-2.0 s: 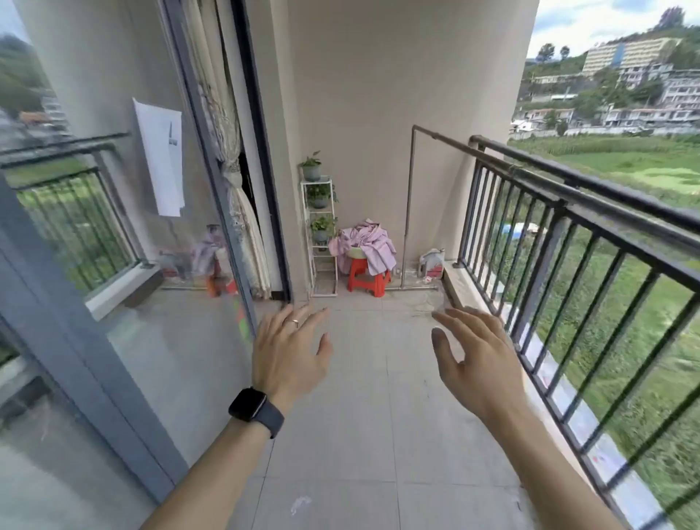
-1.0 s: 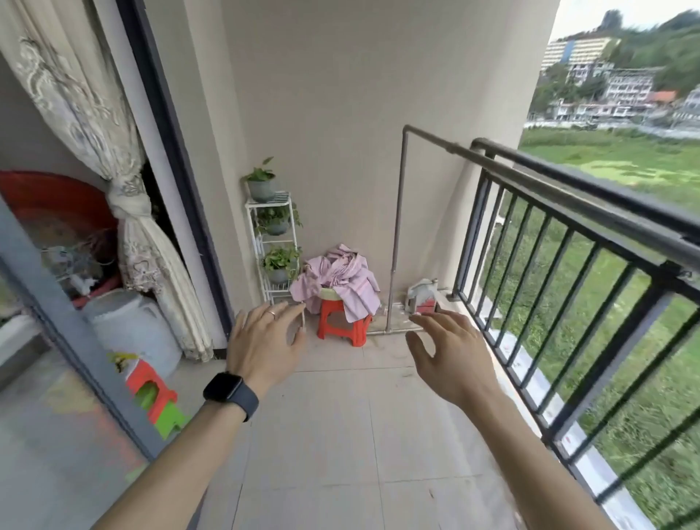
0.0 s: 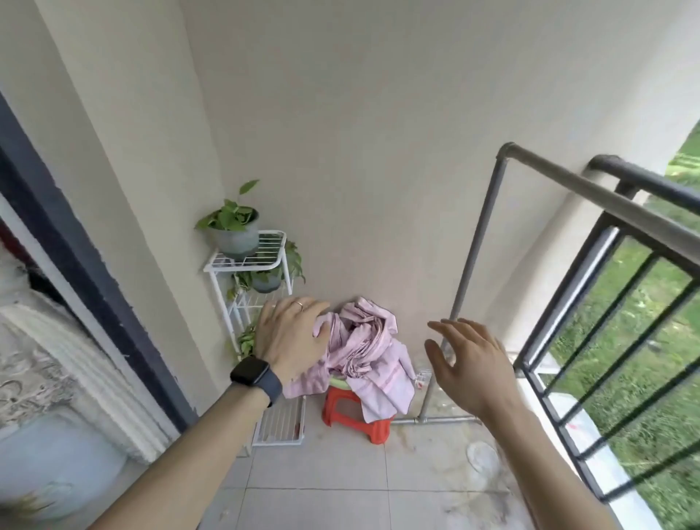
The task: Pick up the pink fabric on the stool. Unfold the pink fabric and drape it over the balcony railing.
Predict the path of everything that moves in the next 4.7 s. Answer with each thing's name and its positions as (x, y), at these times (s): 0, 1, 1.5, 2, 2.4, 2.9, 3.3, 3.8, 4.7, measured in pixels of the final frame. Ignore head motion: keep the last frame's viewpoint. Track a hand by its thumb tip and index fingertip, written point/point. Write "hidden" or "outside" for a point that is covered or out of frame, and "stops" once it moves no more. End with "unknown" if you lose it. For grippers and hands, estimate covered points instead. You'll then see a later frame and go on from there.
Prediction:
pink patterned fabric sheet: (360, 350) (360, 350) (355, 340) (355, 289) (365, 235) (401, 196) (376, 197) (417, 65) (529, 165)
left hand: (325, 321)/(325, 302) (345, 337)/(343, 332) (368, 346)/(357, 342) (356, 245)/(353, 249) (364, 149)/(361, 142) (384, 131)/(376, 103) (389, 75)/(395, 66) (357, 65)/(373, 30) (541, 99)/(568, 44)
right hand: (431, 347)/(431, 328) (375, 334)/(378, 334) (375, 328)/(374, 329) (378, 278)/(387, 278) (375, 205)/(379, 202) (426, 87)/(436, 78) (393, 170)/(388, 157) (468, 66)/(469, 61) (687, 100)/(682, 112)

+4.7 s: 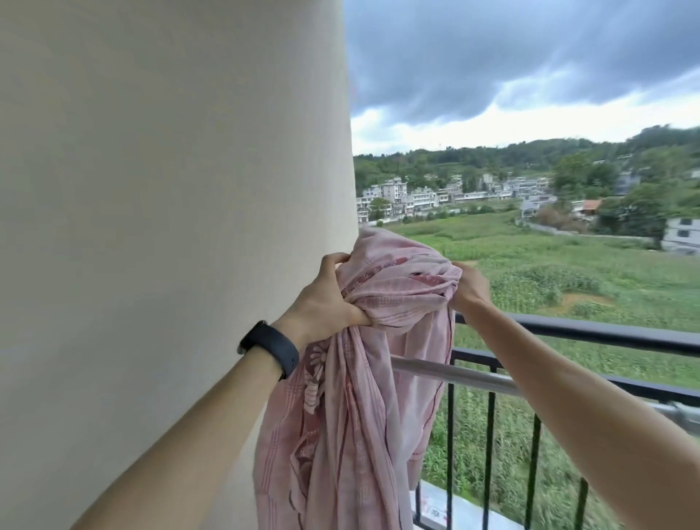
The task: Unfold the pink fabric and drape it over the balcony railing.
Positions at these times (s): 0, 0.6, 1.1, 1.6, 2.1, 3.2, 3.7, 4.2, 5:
pink patterned fabric sheet: (361, 366) (499, 529) outside (403, 491) (399, 491) (408, 476) (505, 502) outside (527, 526)
left hand: (385, 320)/(353, 255) (429, 362)/(396, 361) (390, 336)/(377, 360) (320, 348)/(332, 354) (310, 366)/(303, 360) (315, 319)/(317, 317) (415, 363)/(406, 354) (414, 364)/(407, 361) (407, 357)/(399, 362)
right hand: (442, 274)/(440, 281) (515, 408)/(521, 367) (451, 368)/(465, 359) (421, 360)/(440, 353) (456, 389)/(478, 356) (486, 412)/(519, 388) outside (563, 417)/(588, 376) (493, 383)/(496, 374)

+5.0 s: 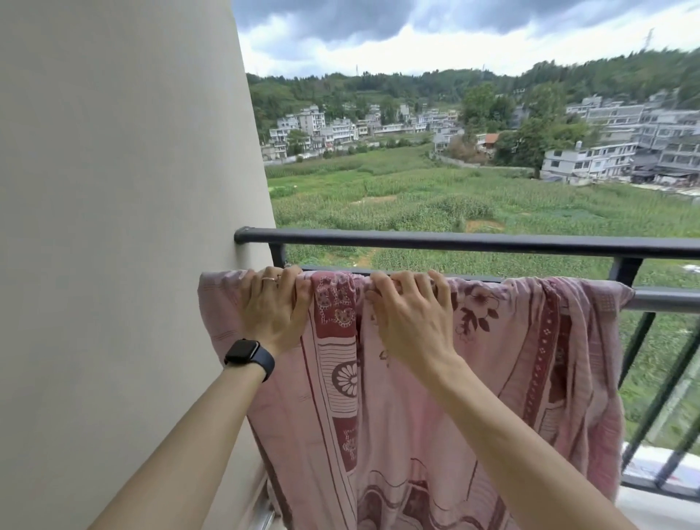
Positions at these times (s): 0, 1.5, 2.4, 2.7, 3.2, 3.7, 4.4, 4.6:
left hand: (299, 276)/(294, 283) (303, 280)/(299, 281) (296, 281)/(294, 282) (298, 279)/(295, 277) (297, 281)/(292, 282) (295, 280)/(290, 281) (403, 285)/(396, 277) (375, 284)/(366, 284)
right hand: (377, 288)/(382, 281) (455, 287)/(457, 286) (371, 278)/(378, 274) (466, 284)/(471, 293) (397, 281)/(404, 289) (391, 282)/(398, 285) (423, 283)/(427, 289) (485, 298)/(485, 280)

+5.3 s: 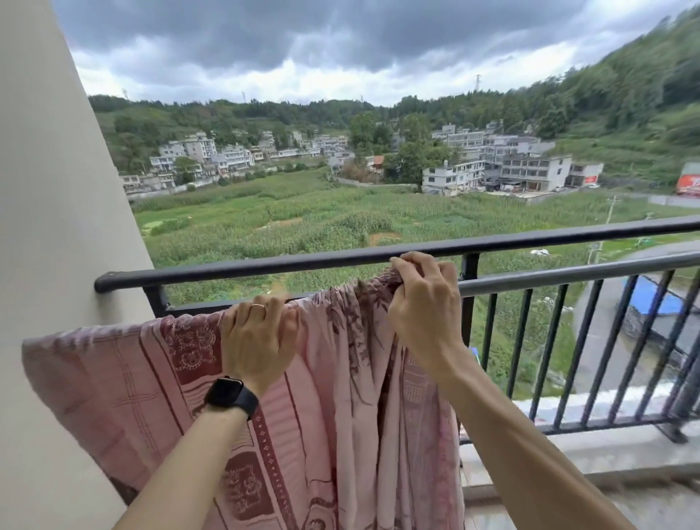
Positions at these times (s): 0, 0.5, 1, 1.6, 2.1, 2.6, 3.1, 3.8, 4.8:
pink patterned fabric sheet: (295, 421) (326, 423) (322, 408) (368, 416) (415, 408) (348, 398) (243, 412) (234, 416) (257, 418)
left hand: (288, 311)/(279, 306) (290, 313)/(284, 306) (262, 311)/(257, 307) (326, 300)/(315, 303) (329, 293)/(313, 312) (112, 398)/(65, 413) outside (111, 507)/(113, 523) outside
right hand: (407, 290)/(399, 262) (414, 312)/(418, 282) (421, 281)/(423, 291) (413, 286)/(412, 294) (487, 277)/(489, 287) (203, 370)/(206, 341) (112, 344)/(123, 322) (94, 358)/(83, 321) (89, 372)/(80, 323)

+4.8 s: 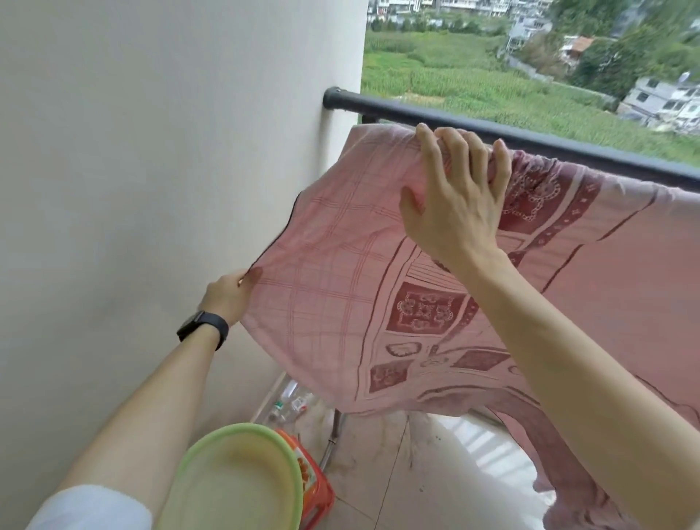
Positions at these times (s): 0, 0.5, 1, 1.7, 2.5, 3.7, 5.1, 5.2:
pink patterned fabric sheet: (580, 317) (592, 307) (575, 305) outside outside outside outside outside
left hand: (258, 266)/(250, 295) (347, 144)/(361, 152) (353, 108)/(347, 99) (470, 145)/(458, 153) outside outside outside outside
right hand: (415, 187)/(429, 126) (412, 162)/(431, 125) (484, 146)/(496, 162) outside outside outside outside outside

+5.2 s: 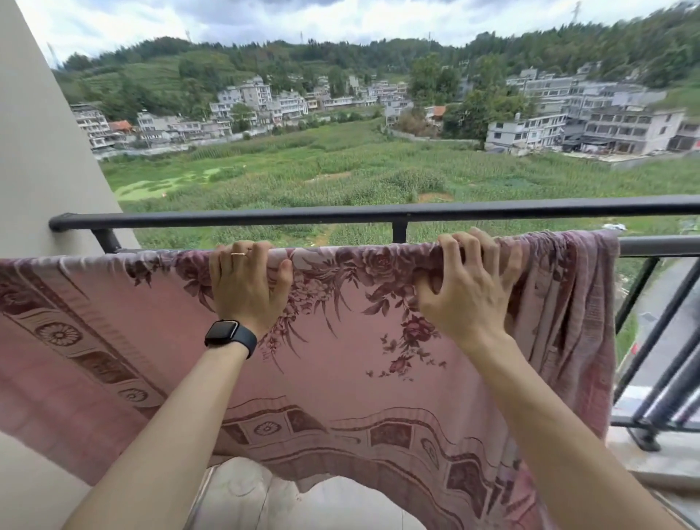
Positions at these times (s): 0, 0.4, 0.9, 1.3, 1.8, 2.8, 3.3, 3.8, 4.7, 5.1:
pink patterned fabric sheet: (334, 361) (329, 355) (308, 347) (356, 343) (404, 352) (461, 351) (459, 347) (456, 338) (596, 348) (618, 348)
left hand: (279, 258)/(261, 254) (283, 267)/(265, 247) (428, 261)/(413, 232) (484, 237)/(461, 246) (483, 237)/(455, 247) (582, 256)/(581, 232) (607, 256)/(588, 235) (610, 249)/(586, 240) (668, 244)/(635, 231) outside
right hand: (422, 276)/(443, 242) (463, 287)/(476, 243) (546, 265)/(558, 235) (547, 248)/(546, 231) (601, 248)/(595, 228) outside (690, 238)/(661, 236) outside outside outside

